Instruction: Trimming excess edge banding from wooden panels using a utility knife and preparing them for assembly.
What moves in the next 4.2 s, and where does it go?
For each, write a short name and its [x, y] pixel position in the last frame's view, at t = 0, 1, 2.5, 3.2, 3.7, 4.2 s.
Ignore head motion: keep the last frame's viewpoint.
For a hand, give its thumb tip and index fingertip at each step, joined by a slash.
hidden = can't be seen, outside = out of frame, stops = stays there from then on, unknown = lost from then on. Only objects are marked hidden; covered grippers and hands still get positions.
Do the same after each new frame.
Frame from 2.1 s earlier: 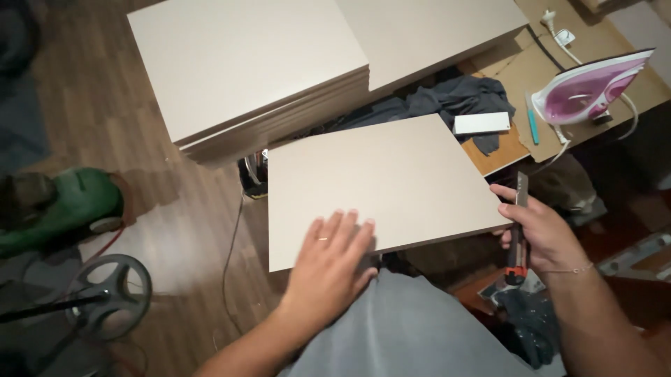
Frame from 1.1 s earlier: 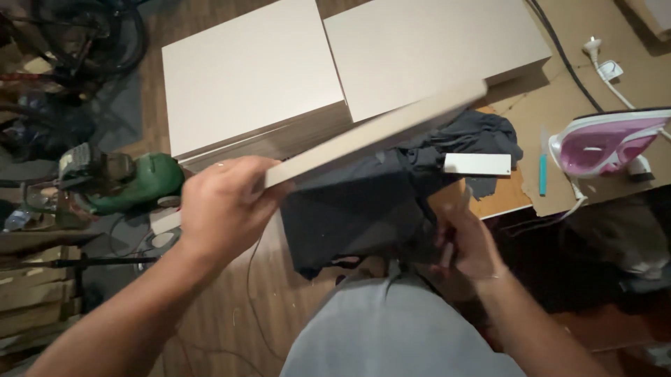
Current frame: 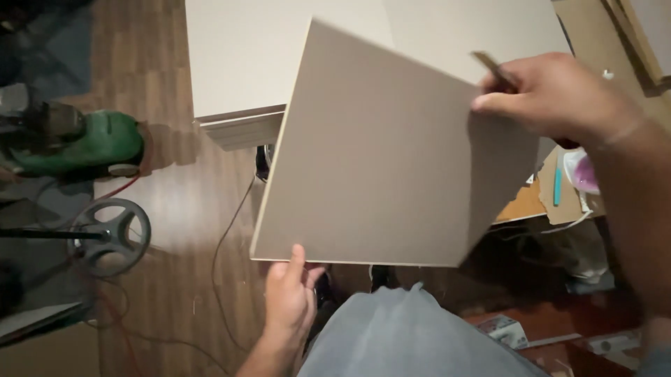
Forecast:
cream wooden panel: [388, 162] [377, 219] [382, 199] [381, 195] [387, 196] [390, 196]
black and orange utility knife: [514, 87] [388, 153] [488, 286] [477, 285] [477, 293] [462, 283]
left hand: [297, 247]/[311, 259] [309, 304]/[322, 302] [378, 214]/[372, 178] [384, 185]/[379, 154] [388, 181]/[382, 154] [392, 180]/[382, 154]
right hand: [473, 106]/[477, 109] [377, 166]/[380, 156] [500, 265]/[486, 258] [477, 275]/[466, 272] [474, 266]/[470, 278] [458, 260]/[457, 272]

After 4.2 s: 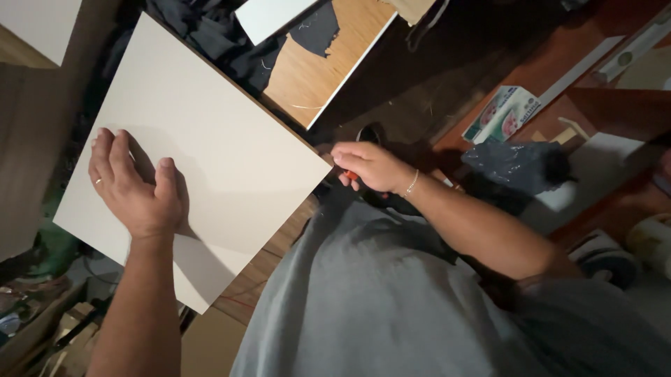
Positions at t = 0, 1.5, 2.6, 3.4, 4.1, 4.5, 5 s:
black and orange utility knife: [354, 179] [362, 185] [374, 178] [358, 189] [358, 188] [358, 190] [360, 203]
right hand: [336, 156]/[342, 171] [342, 162]/[347, 180] [359, 139]/[351, 162] [338, 160]/[344, 178] [338, 161]/[340, 178] [339, 163]/[338, 183] [342, 178]/[343, 192]

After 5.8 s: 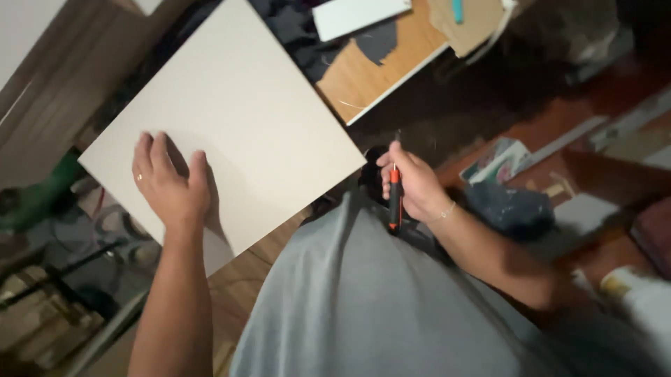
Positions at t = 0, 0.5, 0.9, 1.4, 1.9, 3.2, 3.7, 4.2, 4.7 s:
black and orange utility knife: [395, 186] [393, 165] [405, 148] [416, 155] [407, 164] [394, 173] [384, 190] [412, 166] [412, 162]
left hand: [198, 155]/[159, 137] [179, 219]/[180, 218] [191, 204]/[140, 200] [199, 129]/[153, 97] stops
right hand: [393, 144]/[378, 163] [391, 136]/[379, 145] [401, 130]/[390, 133] [402, 144]/[397, 147] [395, 147]/[395, 159] [383, 153]/[376, 161] [377, 169]/[372, 171] [394, 144]/[389, 157] [392, 140]/[393, 153]

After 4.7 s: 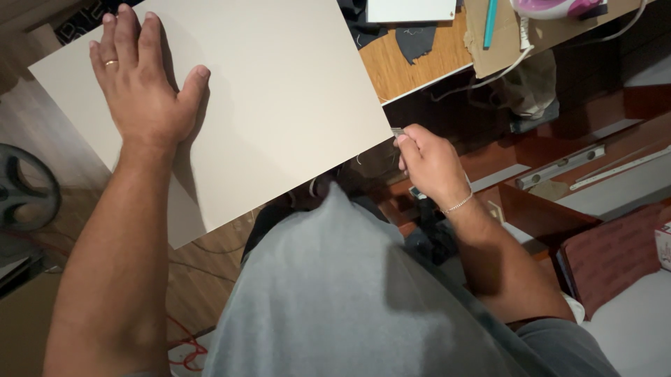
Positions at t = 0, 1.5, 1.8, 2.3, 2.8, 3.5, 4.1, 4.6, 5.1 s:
black and orange utility knife: [417, 165] [396, 187] [386, 182] [382, 184] [388, 188] [400, 177] [392, 177] [374, 191] [367, 194]
left hand: [203, 69]/[151, 17] [211, 79]/[183, 22] [219, 88]/[195, 22] [218, 84]/[192, 18] [219, 83]/[193, 19] [219, 83]/[192, 18] [219, 83]/[192, 19] [210, 83]/[188, 23] [210, 85]/[188, 26]
right hand: [405, 140]/[399, 153] [392, 148]/[384, 159] [393, 142]/[382, 143] [390, 145]/[380, 144] [398, 150]/[387, 148] [394, 141]/[386, 153] [388, 145]/[379, 156] [378, 151]/[367, 158] [368, 157]/[357, 163]

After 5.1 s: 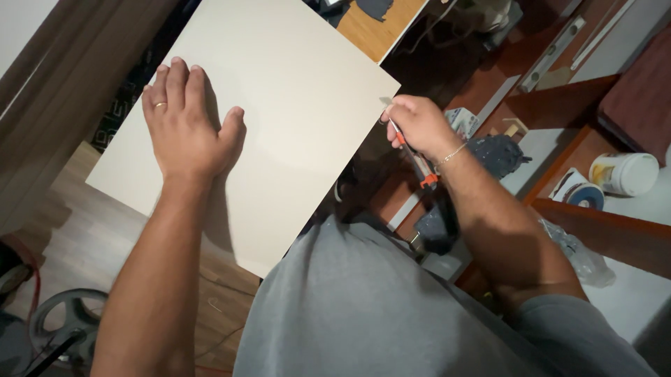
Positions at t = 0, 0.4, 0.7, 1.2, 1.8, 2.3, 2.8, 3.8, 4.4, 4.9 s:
cream wooden panel: [246, 120] [244, 121] [244, 120] [247, 126] [248, 129] [249, 127] [254, 120] [250, 131] stops
black and orange utility knife: [407, 143] [387, 175] [370, 201] [425, 128] [425, 122] [424, 127] [421, 131] [365, 205] [345, 233] [322, 266]
left hand: [237, 114]/[199, 73] [237, 113]/[199, 72] [238, 113]/[200, 72] [237, 115]/[197, 72] [242, 114]/[197, 71] [238, 115]/[199, 76] [234, 128]/[197, 78] [226, 132]/[193, 85] [226, 131]/[192, 83] [229, 128]/[197, 94]
right hand: [391, 111]/[384, 123] [372, 140]/[363, 151] [354, 168]/[344, 180] [409, 93]/[401, 104] [405, 90]/[399, 102] [404, 99]/[394, 114] [404, 102]/[394, 114] [352, 173]/[344, 184] [332, 198]/[327, 209] [309, 234]/[303, 244]

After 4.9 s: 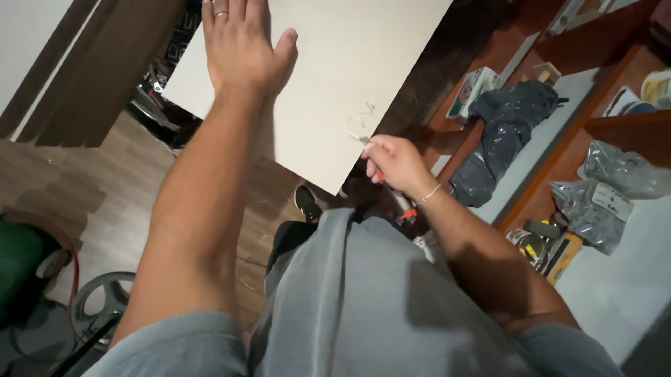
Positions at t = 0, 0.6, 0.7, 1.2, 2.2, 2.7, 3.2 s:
cream wooden panel: [315, 42] [314, 48] [315, 47] [320, 29] [306, 31] [304, 34] [306, 38]
black and orange utility knife: [385, 182] [365, 218] [354, 219] [459, 144] [477, 32] [465, 51] [447, 81]
left hand: [293, 32]/outside [292, 32]/[261, 11] [292, 32]/[260, 5] [290, 35]/outside [288, 35]/outside stops
right hand: [370, 150]/[364, 162] [345, 200]/[337, 209] [335, 219]/[338, 225] [444, 122]/[436, 128] outside/[454, 13] [450, 16]/[444, 33] [429, 49]/[425, 63]

